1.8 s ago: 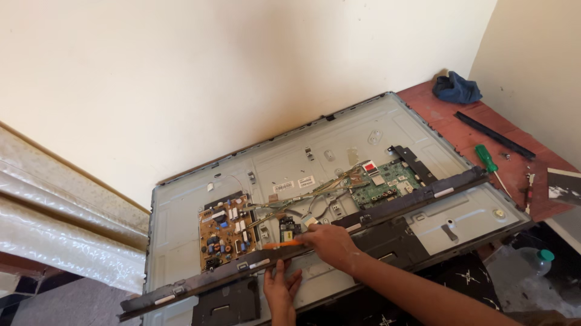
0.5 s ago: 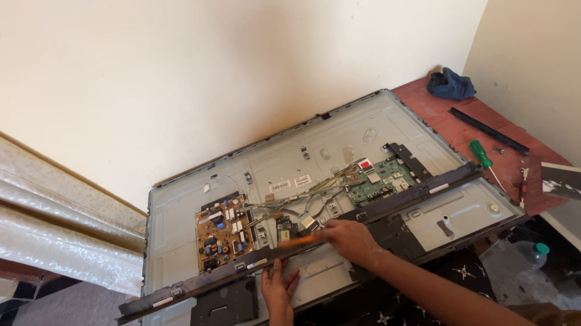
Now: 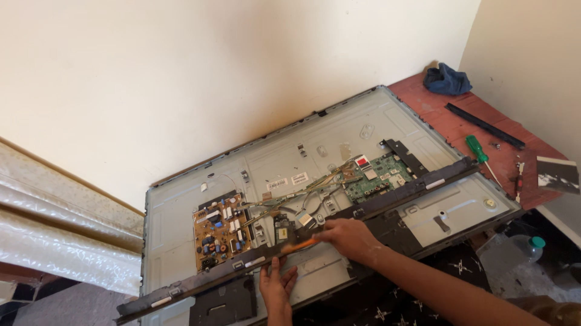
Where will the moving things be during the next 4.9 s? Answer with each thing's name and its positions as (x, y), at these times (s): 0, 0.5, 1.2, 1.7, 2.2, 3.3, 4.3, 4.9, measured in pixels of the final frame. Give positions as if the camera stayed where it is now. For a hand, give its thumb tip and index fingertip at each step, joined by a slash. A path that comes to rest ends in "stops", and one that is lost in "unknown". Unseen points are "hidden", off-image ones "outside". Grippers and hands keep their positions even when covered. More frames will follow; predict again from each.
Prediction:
orange toothbrush: (309, 243) (316, 230) (320, 227) (322, 235) (327, 232) (338, 225) (350, 216) (289, 248)
right hand: (329, 239)/(315, 238) (337, 229)/(323, 227) (339, 226)/(329, 222) (340, 233)/(330, 229) (345, 231)/(337, 228) (360, 227)/(348, 221) (369, 217)/(361, 211) (302, 243)/(296, 239)

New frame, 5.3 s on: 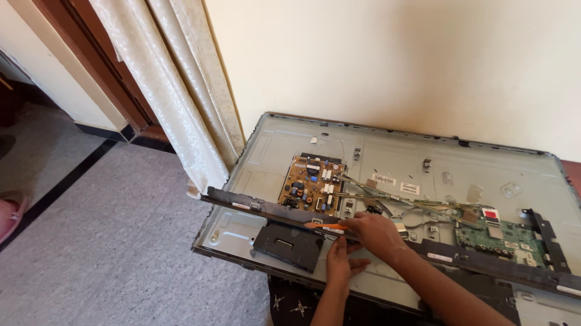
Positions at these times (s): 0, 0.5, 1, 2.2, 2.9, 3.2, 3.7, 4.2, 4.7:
orange toothbrush: (335, 226) (405, 245) (328, 226) (326, 229) (526, 217) (576, 243) (562, 247) (570, 270) (570, 270)
dark blue cloth: outside outside outside outside outside outside outside outside (574, 204)
long black plastic bezel strip: (381, 241) (381, 237) (379, 240) (389, 245) (380, 247) (378, 246) (373, 243) (359, 278) (299, 277)
left hand: (341, 235)/(346, 235) (339, 235)/(341, 233) (338, 238)/(343, 235) (340, 238)/(345, 238) (333, 238)/(332, 239) (334, 238)/(333, 240) (331, 234)/(331, 236) (307, 249)/(305, 255) (299, 261)/(301, 267)
right hand: (349, 228)/(342, 223) (426, 250)/(417, 243) (346, 234)/(332, 222) (351, 242)/(338, 227) (549, 242)/(546, 223) outside (574, 269)/(578, 253) (572, 205)/outside unknown

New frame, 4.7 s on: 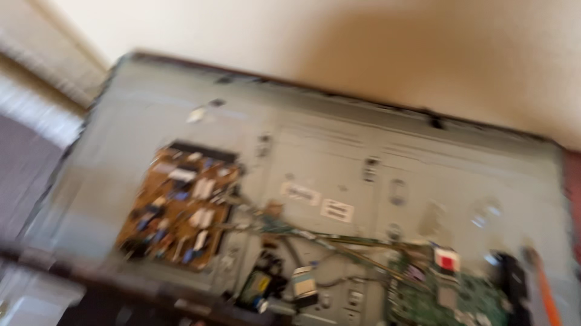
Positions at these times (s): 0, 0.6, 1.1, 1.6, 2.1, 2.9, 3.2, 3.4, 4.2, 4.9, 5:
dark blue cloth: outside (456, 249) outside outside outside outside outside outside outside outside outside
long black plastic bezel strip: (222, 310) (304, 288) (319, 311) (305, 318) (307, 325) outside outside outside outside outside (303, 325)
left hand: (222, 292)/(231, 293) (260, 283)/(268, 282) (255, 303)/(264, 293) (239, 311)/(249, 300) (231, 319)/(243, 307) outside/(241, 314) outside/(239, 318) outside/(240, 320) outside/(239, 317) (229, 321)/(234, 315) (228, 318)/(231, 312)

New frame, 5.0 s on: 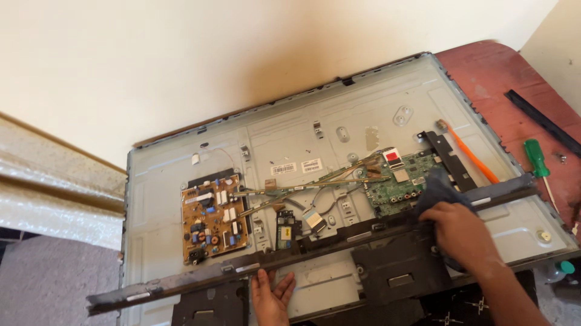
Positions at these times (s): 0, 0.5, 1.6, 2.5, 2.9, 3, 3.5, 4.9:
dark blue cloth: (439, 197) (483, 187) (469, 190) (412, 210) (397, 208) (399, 209) (432, 208) (471, 200)
long black plastic bezel strip: (314, 247) (318, 243) (311, 240) (310, 239) (302, 243) (302, 243) (304, 244) (307, 245)
left hand: (259, 268)/(263, 270) (259, 264)/(259, 263) (262, 251)/(263, 252) (255, 256)/(256, 256) (253, 264)/(252, 265) (254, 264)/(256, 264) (255, 267)/(258, 264) (257, 268)/(261, 264)
right hand: (439, 222)/(423, 219) (486, 209)/(467, 206) (479, 213)/(460, 208) (391, 235)/(379, 236) (393, 233)/(397, 219) (397, 231)/(401, 222) (423, 229)/(407, 223) (450, 214)/(438, 213)

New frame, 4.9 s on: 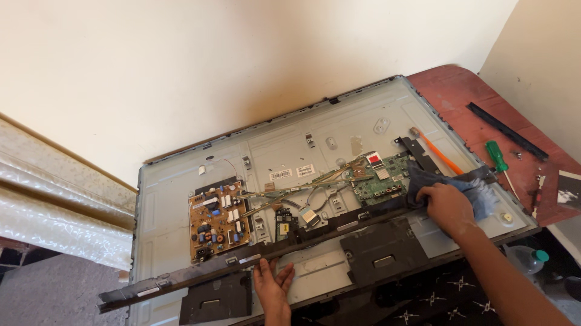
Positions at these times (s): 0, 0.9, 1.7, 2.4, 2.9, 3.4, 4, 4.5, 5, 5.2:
dark blue cloth: (443, 187) (332, 220) (366, 208) (410, 220) (384, 222) (327, 246) (350, 227) (307, 248) (348, 233) (333, 240)
left hand: (262, 259)/(266, 258) (262, 258)/(265, 258) (263, 258)/(265, 259) (262, 257)/(265, 257) (262, 258)/(265, 258) (269, 258)/(272, 254) (267, 256)/(271, 257) (265, 257)/(267, 245) (265, 255)/(268, 256) (269, 256)/(273, 254)
right hand: (427, 201)/(417, 202) (329, 239)/(318, 235) (356, 215)/(348, 211) (368, 219)/(361, 220) (339, 235)/(332, 237) (290, 265)/(284, 257) (306, 249)/(307, 248) (263, 268)/(250, 255) (307, 251)/(292, 237) (293, 259)/(280, 247)

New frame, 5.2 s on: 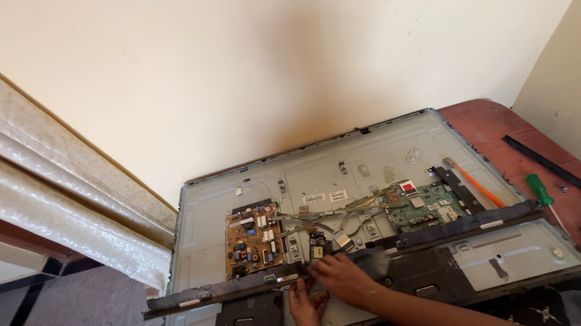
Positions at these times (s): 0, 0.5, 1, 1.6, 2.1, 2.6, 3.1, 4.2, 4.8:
dark blue cloth: (365, 264) (305, 265) (291, 271) (302, 269) (275, 274) (237, 293) (294, 281) (260, 288) (272, 286)
left hand: (298, 277)/(301, 276) (294, 286)/(291, 276) (304, 283)/(300, 278) (318, 283)/(299, 262) (266, 285)/(276, 271) (226, 294)/(236, 285) (283, 279)/(289, 271) (246, 291)/(251, 285) (263, 286)/(267, 282)
right hand: (324, 281)/(311, 268) (266, 291)/(259, 287) (288, 275)/(281, 271) (314, 281)/(305, 263) (339, 276)/(322, 271) (345, 277)/(322, 270) (344, 278)/(322, 271) stops

